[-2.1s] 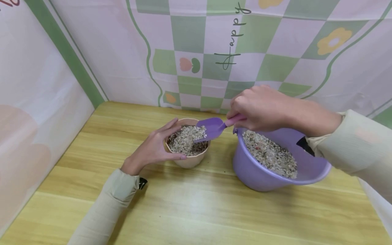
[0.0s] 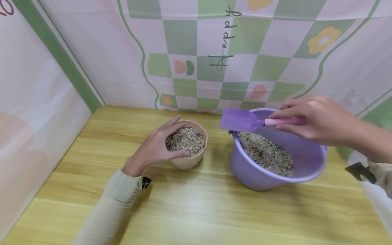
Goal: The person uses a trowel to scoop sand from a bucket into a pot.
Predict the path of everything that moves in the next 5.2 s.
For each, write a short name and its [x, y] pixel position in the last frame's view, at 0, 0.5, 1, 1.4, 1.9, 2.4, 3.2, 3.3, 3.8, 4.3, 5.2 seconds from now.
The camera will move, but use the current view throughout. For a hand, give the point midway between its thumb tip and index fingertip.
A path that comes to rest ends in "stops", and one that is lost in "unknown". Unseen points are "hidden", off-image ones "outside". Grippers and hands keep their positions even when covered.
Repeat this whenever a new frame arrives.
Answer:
purple trowel with pink handle: [258, 123] [271, 124] [279, 130] [281, 137] [289, 143] [296, 148] [294, 153] [294, 153] [291, 153] [291, 153] [287, 152]
left hand: [197, 138] [210, 136] [234, 137] [247, 138] [254, 141] [255, 145] stops
right hand: [279, 125] [291, 128] [301, 134] [303, 141] [307, 145] [313, 149] [308, 154] [307, 154] [307, 155] [308, 156] [302, 155]

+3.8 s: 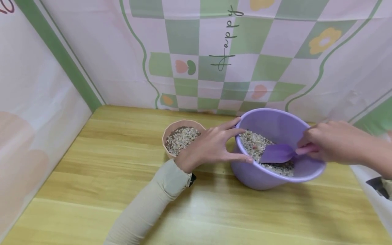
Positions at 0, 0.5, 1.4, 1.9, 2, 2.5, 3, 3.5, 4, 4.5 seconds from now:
purple trowel with pink handle: [293, 153] [292, 153] [289, 152] [284, 152] [284, 152] [284, 151] [280, 149] [280, 149] [274, 147] [274, 146]
right hand: [309, 155] [309, 156] [304, 155] [299, 155] [298, 155] [298, 154] [294, 152] [294, 151] [290, 147] [291, 146]

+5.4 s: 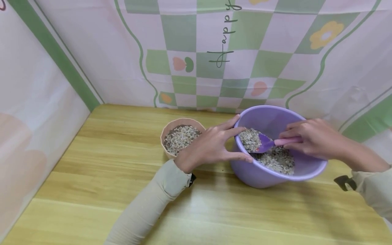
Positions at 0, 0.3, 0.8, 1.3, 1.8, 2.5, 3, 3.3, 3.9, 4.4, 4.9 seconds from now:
purple trowel with pink handle: [272, 143] [272, 143] [272, 143] [273, 142] [274, 142] [276, 139] [280, 138] [283, 137] [289, 135] [294, 133] [294, 128]
left hand: [257, 143] [257, 143] [257, 143] [257, 143] [257, 143] [257, 142] [257, 142] [256, 142] [256, 142] [253, 140] [248, 136]
right hand: [292, 143] [291, 143] [292, 143] [294, 143] [294, 143] [295, 143] [299, 142] [302, 141] [310, 139] [315, 136] [316, 132]

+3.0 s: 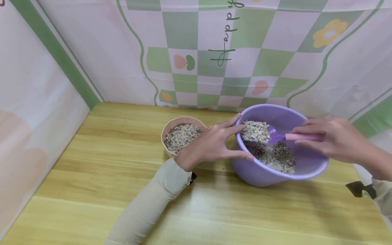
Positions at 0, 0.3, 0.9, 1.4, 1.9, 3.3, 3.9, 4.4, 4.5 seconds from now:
purple trowel with pink handle: [281, 137] [285, 136] [291, 134] [296, 132] [295, 128] [277, 123] [265, 123] [255, 122] [252, 122]
left hand: [258, 141] [258, 141] [257, 141] [255, 139] [249, 135] [202, 136] [195, 138] [189, 138] [187, 139]
right hand: [301, 141] [304, 141] [312, 138] [317, 136] [318, 131] [301, 126] [287, 126] [278, 124] [275, 124]

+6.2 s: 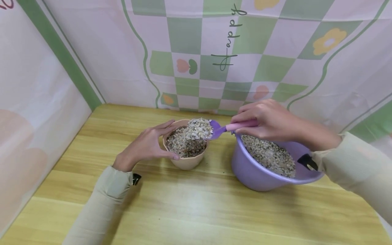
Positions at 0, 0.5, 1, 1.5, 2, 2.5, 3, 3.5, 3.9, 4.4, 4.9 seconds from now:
purple trowel with pink handle: [222, 129] [215, 132] [214, 132] [212, 130] [213, 130] [214, 129] [219, 129] [224, 125] [237, 120] [254, 122] [272, 120]
left hand: [188, 141] [186, 140] [186, 140] [186, 140] [186, 140] [187, 140] [188, 142] [186, 140] [186, 140] [190, 136] [205, 136]
right hand: [242, 129] [234, 131] [232, 132] [230, 133] [236, 130] [234, 130] [241, 129] [242, 128] [254, 123] [275, 125] [293, 123]

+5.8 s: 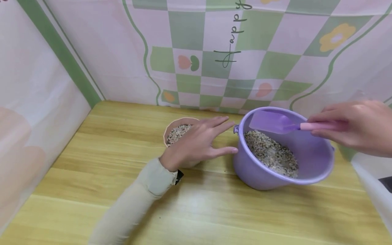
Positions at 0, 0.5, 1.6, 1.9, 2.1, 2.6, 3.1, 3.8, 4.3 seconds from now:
purple trowel with pink handle: [294, 127] [297, 134] [305, 152] [307, 153] [305, 153] [305, 153] [307, 155] [299, 155] [297, 155]
left hand: [245, 137] [254, 140] [260, 144] stops
right hand: [315, 130] [317, 138] [323, 154] [324, 156] [321, 155] [317, 155] [321, 157] [311, 157] [307, 157]

